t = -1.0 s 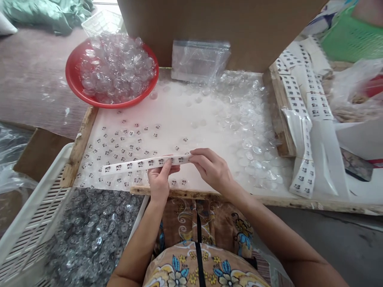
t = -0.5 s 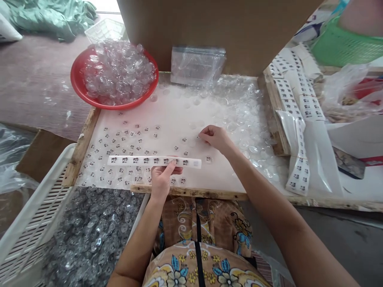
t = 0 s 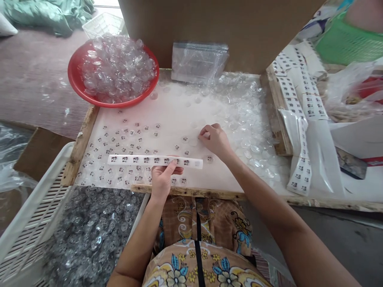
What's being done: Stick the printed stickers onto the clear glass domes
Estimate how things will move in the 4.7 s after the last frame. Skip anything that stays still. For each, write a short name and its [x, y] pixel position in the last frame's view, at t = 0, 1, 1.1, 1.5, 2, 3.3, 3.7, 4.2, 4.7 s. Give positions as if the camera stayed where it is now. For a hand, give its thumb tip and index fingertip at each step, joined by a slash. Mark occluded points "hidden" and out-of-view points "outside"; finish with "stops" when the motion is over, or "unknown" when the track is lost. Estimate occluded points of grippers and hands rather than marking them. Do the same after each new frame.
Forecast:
white strip of printed stickers: [155, 161] [156, 160] [157, 160] [157, 160] [157, 160] [158, 159] [158, 159] [162, 160] [166, 161]
small printed sticker: [200, 137] [200, 156] stops
small printed sticker: [186, 163] [195, 139] [194, 140] [192, 141] [192, 146] hidden hidden hidden hidden
small printed sticker: hidden hidden hidden hidden hidden hidden hidden [184, 162] [200, 136]
right hand: [203, 138]/[202, 136] [195, 139]/[198, 140] [194, 140]/[197, 141] [193, 142]/[194, 143] [195, 146]/[194, 146] [210, 124]/[211, 119] [196, 155]/[192, 149] [187, 162]/[184, 160] [201, 135]/[203, 136]

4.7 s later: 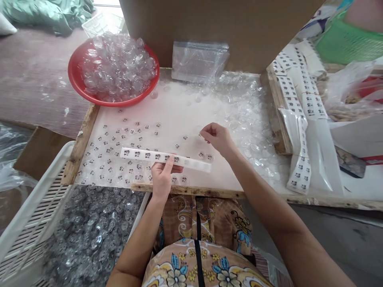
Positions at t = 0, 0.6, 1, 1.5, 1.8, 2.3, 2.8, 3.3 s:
small printed sticker: [200, 134] [195, 138] [194, 142] [192, 150] stops
small printed sticker: hidden hidden hidden [192, 136] [201, 126] [200, 126] [198, 128] [191, 134]
right hand: [202, 133]/[203, 135] [198, 138]/[197, 138] [190, 147]/[188, 144] [194, 137]/[196, 138] [202, 126]/[205, 127] [201, 126]/[203, 127] [200, 127]/[202, 128] [195, 133]/[192, 133]

